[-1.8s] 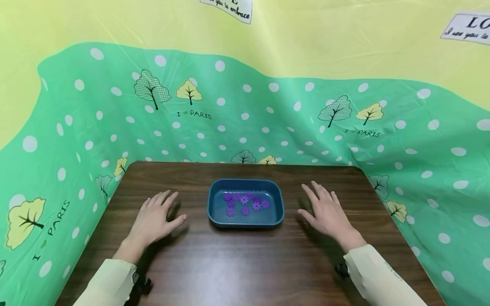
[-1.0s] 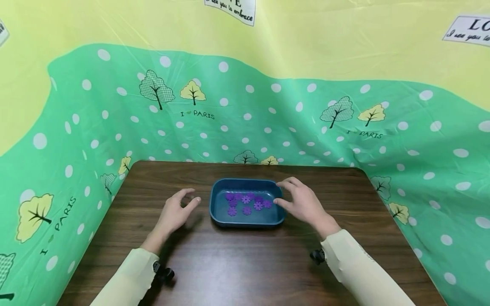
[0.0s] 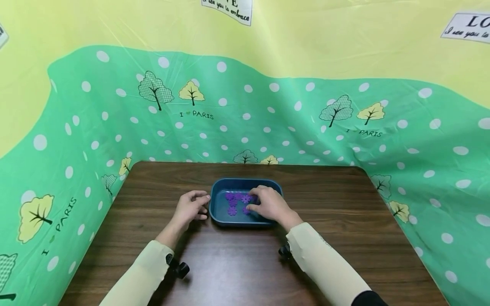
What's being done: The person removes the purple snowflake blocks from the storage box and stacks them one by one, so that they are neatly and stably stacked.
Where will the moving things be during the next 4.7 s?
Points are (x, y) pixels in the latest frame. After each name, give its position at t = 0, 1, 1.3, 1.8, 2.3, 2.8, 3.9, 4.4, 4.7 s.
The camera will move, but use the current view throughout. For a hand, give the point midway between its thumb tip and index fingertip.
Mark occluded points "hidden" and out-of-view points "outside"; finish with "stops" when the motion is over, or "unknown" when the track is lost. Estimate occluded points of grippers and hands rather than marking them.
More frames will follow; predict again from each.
purple snowflake block: (246, 211) (247, 210) (247, 209) (249, 206) (254, 200) (269, 193) (301, 202) stops
right hand: (255, 202) (253, 212) (253, 211) (254, 207) (258, 203) (274, 195) (308, 203) stops

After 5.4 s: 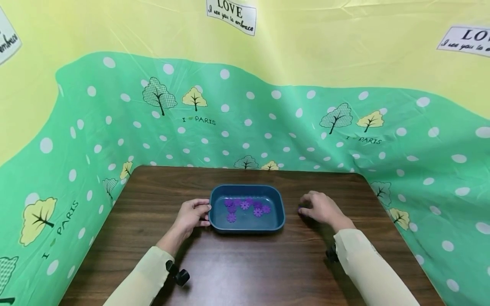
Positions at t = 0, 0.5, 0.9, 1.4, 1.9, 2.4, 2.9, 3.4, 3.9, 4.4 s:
right hand: (308, 208) (298, 198) (286, 195) (272, 200) (264, 210) (263, 213) stops

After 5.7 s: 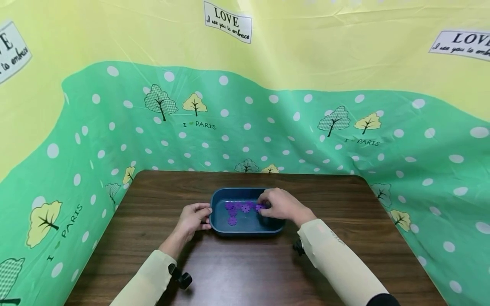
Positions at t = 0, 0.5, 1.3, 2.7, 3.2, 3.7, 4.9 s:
purple snowflake block: (260, 208) (275, 200) (302, 206) (303, 213) stops
right hand: (266, 209) (282, 202) (310, 209) (311, 216) (311, 217) (309, 214) (279, 197)

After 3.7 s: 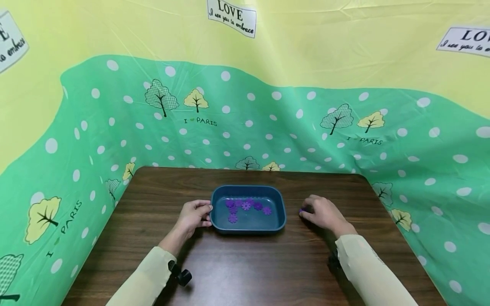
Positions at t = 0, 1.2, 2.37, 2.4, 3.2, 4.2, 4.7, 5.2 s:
right hand: (309, 212) (281, 195) (268, 207) (268, 207) (268, 209) (270, 211) stops

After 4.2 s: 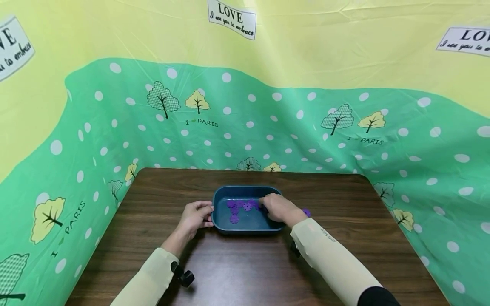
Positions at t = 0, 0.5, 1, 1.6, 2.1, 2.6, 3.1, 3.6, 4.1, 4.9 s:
purple snowflake block: hidden hidden hidden hidden (264, 211) (266, 204) (272, 201) (287, 200) (302, 206) (305, 212)
right hand: (271, 211) (269, 215) (272, 214) (269, 217) (267, 214) (271, 205) (278, 203) (294, 203) (310, 208) (313, 214)

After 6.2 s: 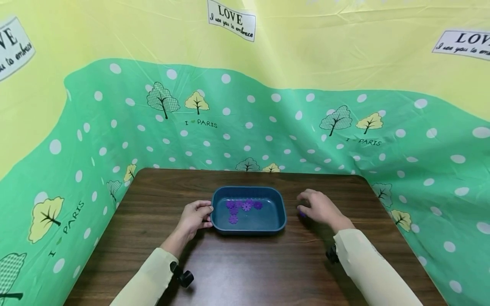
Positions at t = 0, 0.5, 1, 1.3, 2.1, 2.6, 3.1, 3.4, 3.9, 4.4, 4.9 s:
purple snowflake block: (258, 205) (258, 205) (258, 205) (258, 205) (258, 205) (257, 205) (258, 206) (257, 206) (260, 201) (275, 197) (290, 199)
right hand: (306, 204) (292, 195) (276, 194) (268, 199) (262, 206) (263, 208) (263, 208) (262, 208) (266, 203) (281, 199) (297, 201)

